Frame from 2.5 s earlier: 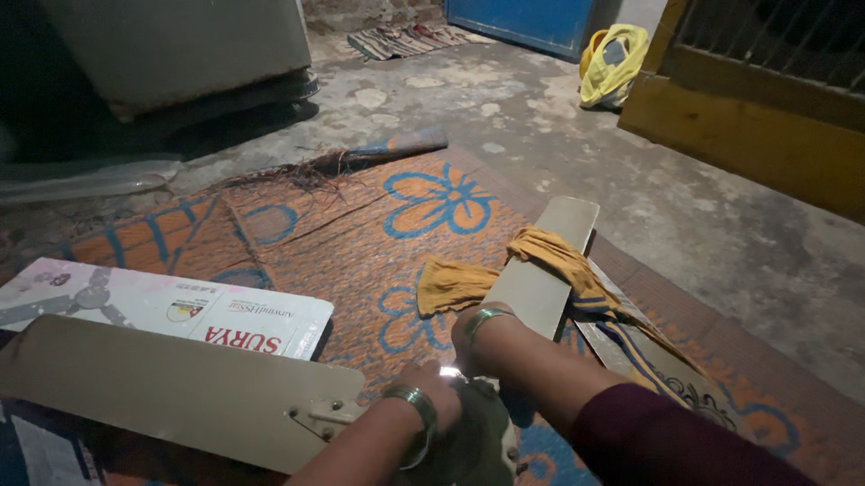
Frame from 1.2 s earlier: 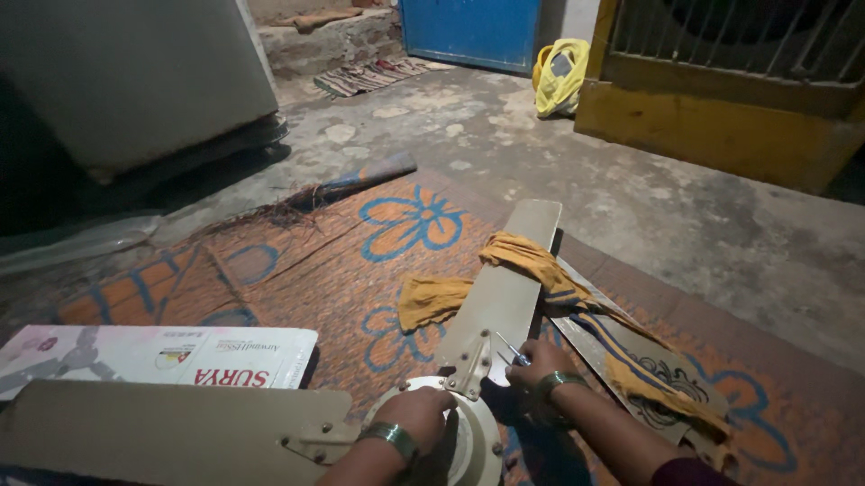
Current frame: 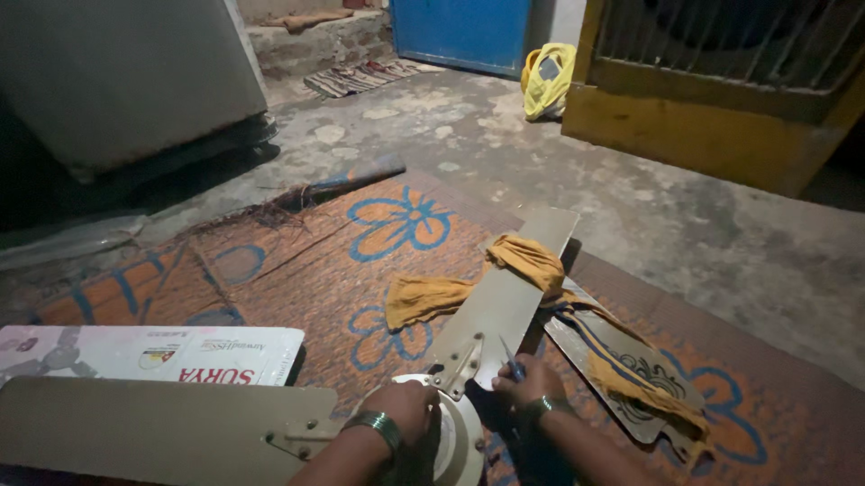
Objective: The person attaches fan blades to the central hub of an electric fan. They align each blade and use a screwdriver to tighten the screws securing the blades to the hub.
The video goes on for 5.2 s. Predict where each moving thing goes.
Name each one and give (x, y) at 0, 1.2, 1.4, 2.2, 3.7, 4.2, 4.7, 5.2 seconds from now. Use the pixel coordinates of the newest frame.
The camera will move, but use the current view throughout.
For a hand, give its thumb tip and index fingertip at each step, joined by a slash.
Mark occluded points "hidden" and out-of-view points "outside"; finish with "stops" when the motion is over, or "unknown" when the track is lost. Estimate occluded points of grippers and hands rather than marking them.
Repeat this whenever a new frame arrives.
blue-handled screwdriver: (514, 364) (502, 388) (480, 358) (457, 365) (446, 374) (454, 378) (454, 370) (464, 377)
left hand: (425, 409)/(435, 403) (454, 462)/(453, 414) (452, 461)/(449, 411) (441, 443)/(439, 419) (439, 435)/(436, 416) (440, 445)/(437, 424) (442, 431)/(439, 417) (441, 448)/(437, 422)
right hand: (497, 382)/(508, 378) (497, 410)/(498, 393) (477, 382)/(475, 371) (465, 378)/(469, 374) (465, 381)/(457, 365) (460, 379)/(469, 376) (467, 383)/(464, 371) (461, 389)/(471, 371)

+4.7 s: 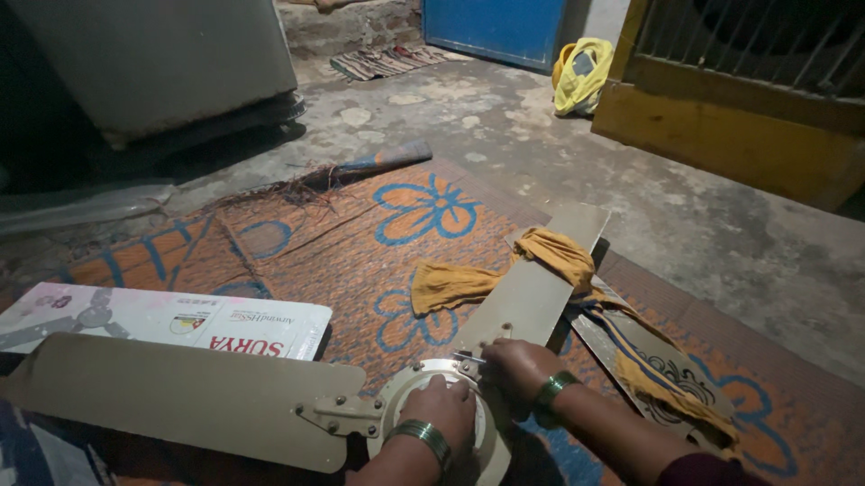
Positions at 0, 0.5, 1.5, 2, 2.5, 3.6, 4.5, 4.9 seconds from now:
blue-handled screwdriver: (480, 360) (491, 367) (495, 361) (492, 336) hidden hidden hidden (495, 364)
left hand: (469, 419)/(465, 405) (468, 435)/(463, 410) (473, 445)/(466, 405) (472, 450)/(462, 411) (472, 454)/(459, 419) (469, 422)/(460, 407) (472, 452)/(460, 419) (473, 452)/(460, 411)
right hand: (493, 373)/(490, 362) (488, 379)/(497, 362) (523, 373)/(517, 365) (513, 375)/(504, 366) (513, 390)/(500, 367) (495, 382)/(473, 365) (524, 404)/(499, 378) (510, 358)/(501, 356)

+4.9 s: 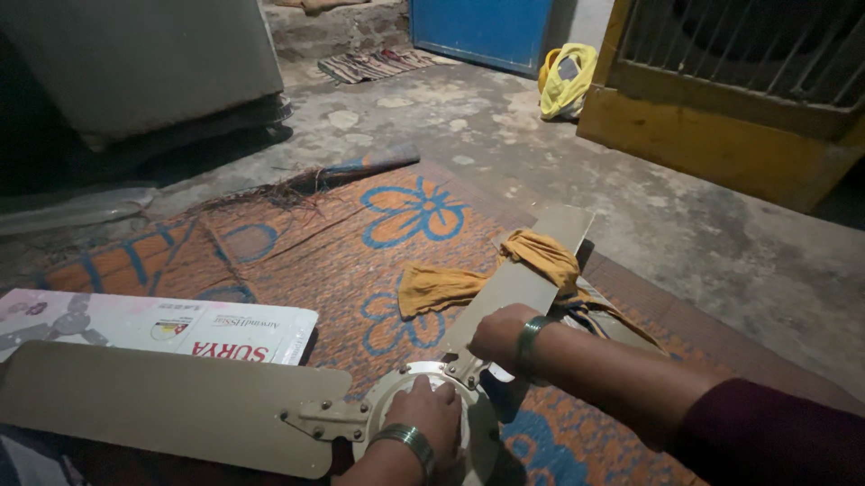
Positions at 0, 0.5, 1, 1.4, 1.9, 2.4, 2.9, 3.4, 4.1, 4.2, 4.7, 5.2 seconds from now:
left hand: (461, 453)/(448, 412) (460, 458)/(447, 411) (461, 458)/(448, 415) (458, 453)/(450, 413) (461, 454)/(449, 412) (461, 456)/(449, 412) (459, 455)/(450, 411) (455, 451)/(441, 426) stops
right hand: (497, 359)/(488, 356) (496, 362)/(493, 362) (503, 367)/(493, 361) (500, 371)/(495, 366) (494, 358)/(492, 357) (504, 366)/(489, 360) (500, 370)/(494, 366) (462, 360)/(461, 357) (475, 364)/(466, 356) (480, 368)/(462, 358) (474, 372)/(466, 368) (466, 367)/(459, 363)

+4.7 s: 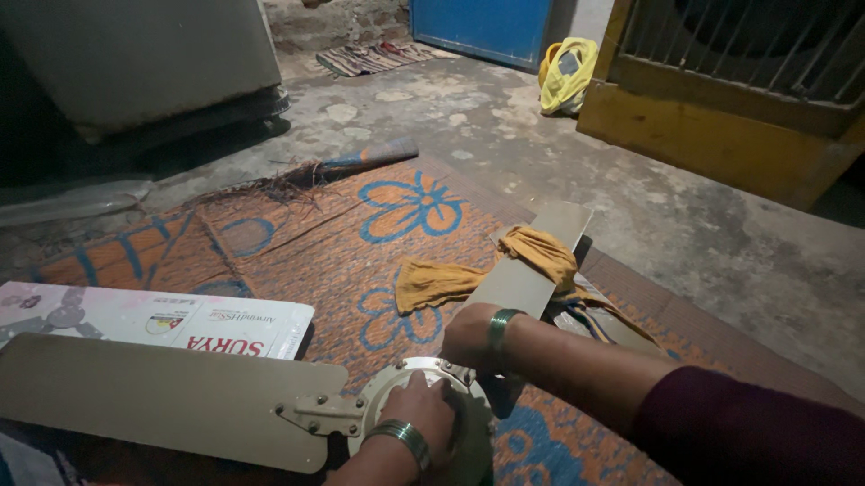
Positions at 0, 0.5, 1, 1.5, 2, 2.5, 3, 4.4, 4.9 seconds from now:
right hand: (473, 369)/(465, 365) (465, 363)/(458, 359) (482, 365)/(478, 355) (481, 365)/(457, 359) (482, 373)/(466, 359) (463, 365)/(466, 360) (476, 370)/(463, 357) (475, 378)/(464, 362) (481, 361)/(479, 353)

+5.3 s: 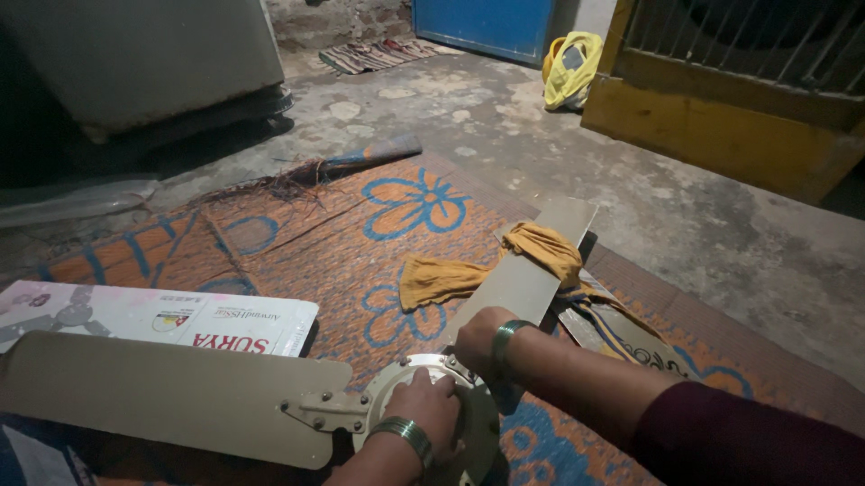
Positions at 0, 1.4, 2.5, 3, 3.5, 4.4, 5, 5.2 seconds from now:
blue-handled screwdriver: hidden (460, 333) (459, 332) hidden hidden (463, 352) (472, 357) (473, 357)
right hand: (483, 374)/(477, 358) (468, 354)/(472, 349) (464, 362)/(469, 361) (494, 394)/(465, 361) (479, 366)/(481, 360) (496, 389)/(486, 364) (513, 372)/(491, 358) (504, 371)/(494, 357)

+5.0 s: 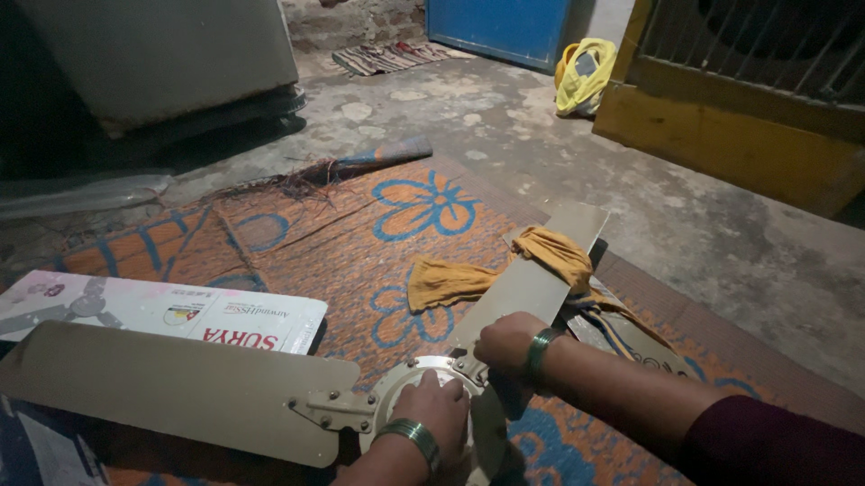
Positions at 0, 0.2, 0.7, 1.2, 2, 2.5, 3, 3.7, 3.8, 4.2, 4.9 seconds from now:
left hand: (466, 450)/(455, 409) (465, 452)/(456, 409) (467, 455)/(452, 414) (462, 446)/(449, 423) (456, 449)/(453, 420) (459, 439)/(455, 415) (463, 453)/(451, 422) (460, 451)/(455, 418) (466, 433)/(458, 410) (458, 445)/(456, 412) (458, 455)/(444, 425)
right hand: (524, 377)/(502, 362) (515, 376)/(505, 362) (503, 374)/(498, 363) (483, 368)/(478, 363) (489, 358)/(498, 360) (503, 385)/(498, 369) (484, 384)/(472, 372) (524, 374)/(511, 367) (526, 378)/(508, 365) (510, 403)/(503, 376) (489, 388)/(473, 371)

